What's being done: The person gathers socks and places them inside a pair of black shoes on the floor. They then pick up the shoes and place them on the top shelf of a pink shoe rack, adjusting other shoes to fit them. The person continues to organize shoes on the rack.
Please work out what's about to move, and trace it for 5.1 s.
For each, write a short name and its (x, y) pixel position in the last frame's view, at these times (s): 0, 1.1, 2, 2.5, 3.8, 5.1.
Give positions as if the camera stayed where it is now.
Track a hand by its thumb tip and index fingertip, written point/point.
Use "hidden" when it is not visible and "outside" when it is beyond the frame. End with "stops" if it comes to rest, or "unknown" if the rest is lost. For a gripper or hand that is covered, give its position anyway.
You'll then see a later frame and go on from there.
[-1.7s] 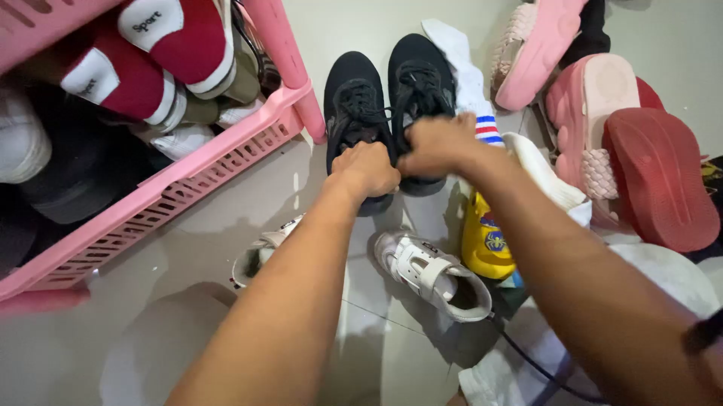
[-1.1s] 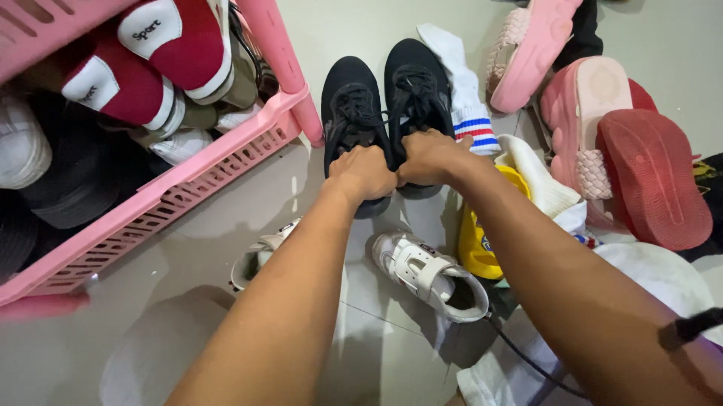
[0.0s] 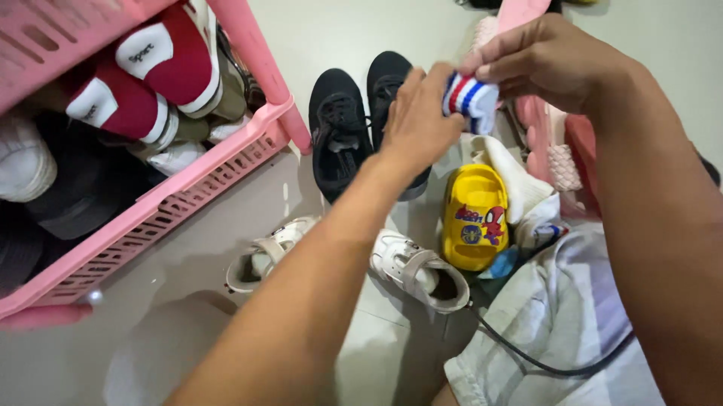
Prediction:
white sock with red and blue stripes: (469, 101) (431, 126) (408, 170) (399, 150) (407, 212) (407, 212)
white sock with red and blue stripes: (541, 226) (533, 99) (482, 97) (445, 89) outside (472, 49)
left hand: (456, 119)/(455, 81) (416, 72)/(422, 85) (458, 95)/(449, 120) (402, 41)/(418, 66) outside/(406, 33) (441, 84)/(433, 59)
right hand: (484, 78)/(466, 72) (541, 26)/(539, 30) (474, 54)/(465, 22) (447, 129)/(420, 56) outside (474, 55)/outside

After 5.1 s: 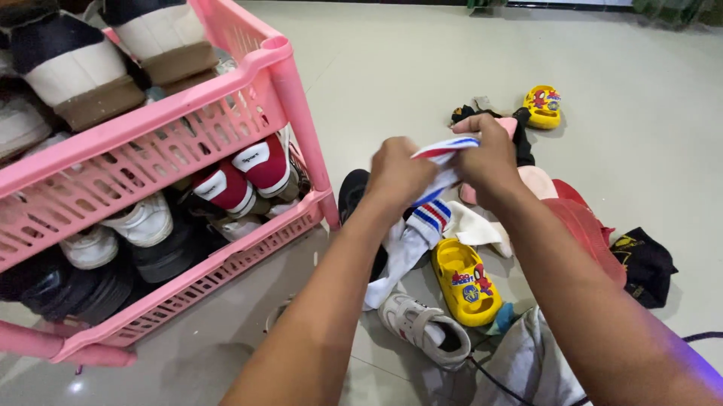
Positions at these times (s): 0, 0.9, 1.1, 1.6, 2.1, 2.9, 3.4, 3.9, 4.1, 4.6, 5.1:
black lace-up shoe: (404, 199) (404, 199) (404, 199) (404, 199) (404, 199) (401, 184) (395, 179) (381, 192) stops
white sock with red and blue stripes: (407, 250) (407, 250) (407, 250) (407, 250) (407, 250) (407, 250) (407, 250) (407, 250) (422, 205) (411, 173) (356, 151)
white sock with red and blue stripes: (443, 161) (465, 183) (507, 208) (482, 208) (420, 180) (410, 207) (403, 212) (409, 209) (410, 215) stops
left hand: (433, 179)/(428, 164) (410, 202)/(395, 191) (393, 239)/(382, 228) (413, 268)/(404, 242) (400, 181)/(398, 179) (407, 253)/(415, 243) (411, 261)/(405, 241) (425, 253)/(421, 224) (426, 254)/(422, 231) (430, 224)/(438, 209) (348, 150)/(351, 142)
right hand: (455, 162)/(454, 130) (494, 172)/(492, 140) (555, 179)/(566, 149) (499, 195)/(505, 176) (425, 173)/(414, 152) (438, 252)/(417, 232) (420, 254)/(414, 245) (446, 240)/(433, 222) (445, 271)/(438, 239) (456, 188)/(451, 175) (383, 156)/(380, 125)

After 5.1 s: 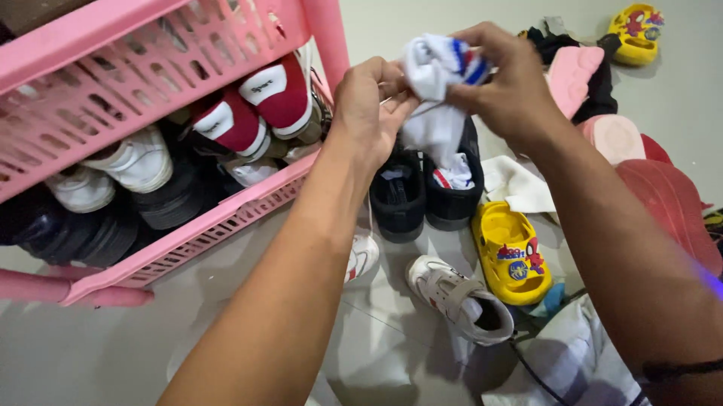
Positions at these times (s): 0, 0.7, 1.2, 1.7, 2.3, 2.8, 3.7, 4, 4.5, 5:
black lace-up shoe: (396, 189) (397, 161) (391, 149) (395, 160) (395, 157) (397, 153) stops
black lace-up shoe: (453, 175) (453, 175) (453, 175) (453, 175) (450, 135) (452, 136) (456, 149) stops
white sock with red and blue stripes: (438, 88) (405, 181) (401, 177) (398, 174) stops
white sock with red and blue stripes: (454, 173) (454, 173) (454, 173) (448, 172) (447, 160) (449, 158) (450, 156) (459, 165) stops
left hand: (397, 83)/(400, 72) (390, 181)/(398, 174) (399, 179)/(396, 177) (418, 197)/(411, 192) (436, 203)/(419, 179) (439, 215)/(415, 180) (411, 192)/(417, 184) (424, 204)/(425, 188) (413, 210)/(417, 202) (413, 211)/(418, 204)
right hand: (442, 95)/(444, 48) (428, 227)/(406, 201) (399, 215)/(395, 200) (450, 181)/(451, 171) (433, 216)/(445, 169) (430, 218)/(441, 164) (445, 170)/(442, 168) (468, 168)/(464, 165) (468, 137)/(479, 142) (465, 143)/(473, 148)

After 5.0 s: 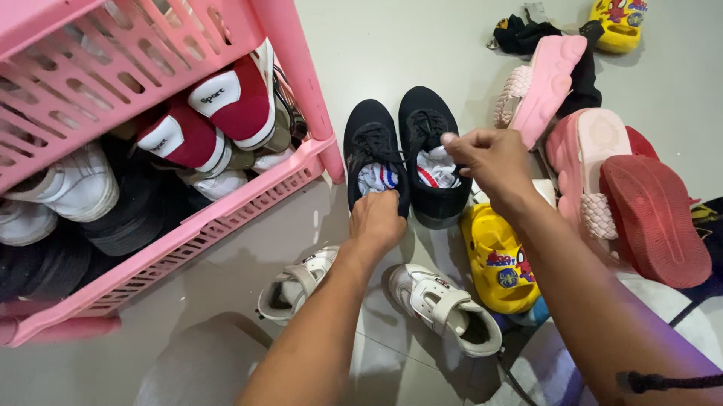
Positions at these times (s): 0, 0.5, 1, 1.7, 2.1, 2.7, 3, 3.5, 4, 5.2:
left hand: (389, 217)/(396, 208) (388, 215)/(395, 211) (385, 211)/(394, 209) (385, 211)/(395, 208) (389, 211)/(394, 209) (415, 217)/(390, 198) (412, 212)/(391, 180) (398, 210)/(394, 195) (393, 217)/(394, 207) (356, 200)/(357, 184)
right hand: (440, 144)/(449, 149) (408, 217)/(419, 162) (413, 215)/(418, 168) (405, 216)/(415, 170) (417, 216)/(420, 182) (420, 220)/(421, 180) (411, 219)/(419, 186) (419, 196)/(416, 177) (421, 206)/(421, 192) (399, 222)/(395, 206)

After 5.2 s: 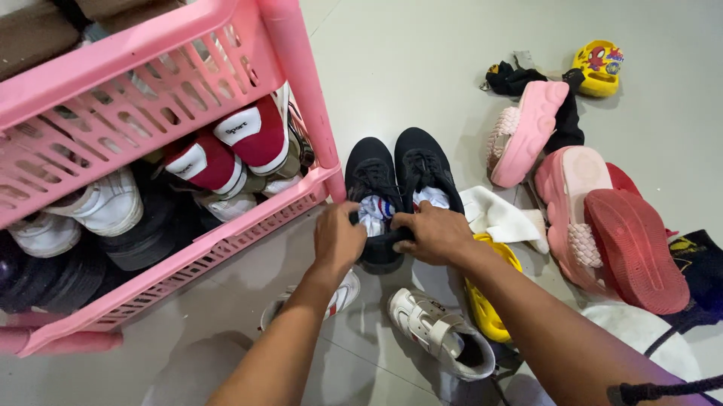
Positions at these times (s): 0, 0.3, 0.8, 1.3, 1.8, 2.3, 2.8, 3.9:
black lace-up shoe: (374, 197) (373, 199) (374, 199) (374, 199) (374, 198) (381, 203) (382, 182) (371, 267)
black lace-up shoe: (426, 185) (426, 186) (427, 191) (426, 190) (427, 188) (434, 197) (453, 165) (444, 262)
left hand: (357, 224)/(359, 208) (362, 228)/(362, 220) (375, 234)/(355, 243) (360, 231)/(353, 226) (383, 254)/(380, 249) (390, 236)/(395, 226) (393, 225)/(393, 217) (188, 17)/outside
right hand: (398, 245)/(394, 230) (397, 247)/(394, 224) (435, 222)/(458, 202) (444, 217)/(457, 197) (430, 247)/(422, 220) (446, 219)/(432, 198) (461, 204)/(448, 181) (331, 126)/(316, 96)

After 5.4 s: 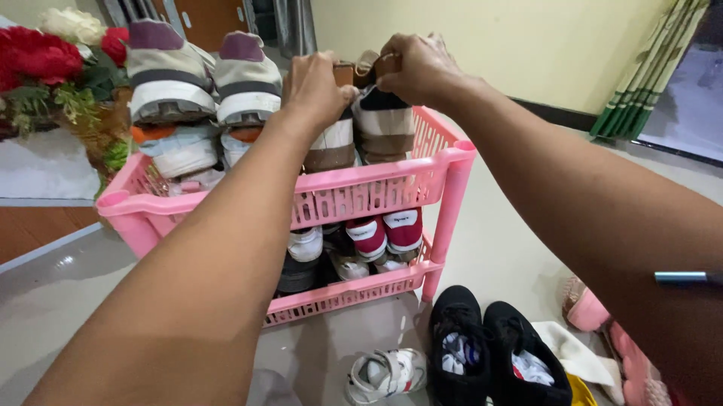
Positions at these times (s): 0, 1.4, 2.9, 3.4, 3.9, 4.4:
left hand: (353, 90)/(336, 76) (342, 87)/(334, 77) (323, 106)/(313, 55) (327, 97)/(327, 66) (341, 100)/(334, 78) (349, 90)/(330, 74)
right hand: (384, 84)/(385, 58) (366, 85)/(375, 69) (379, 130)/(375, 58) (376, 95)/(370, 42) (388, 117)/(381, 64) (382, 106)/(392, 62)

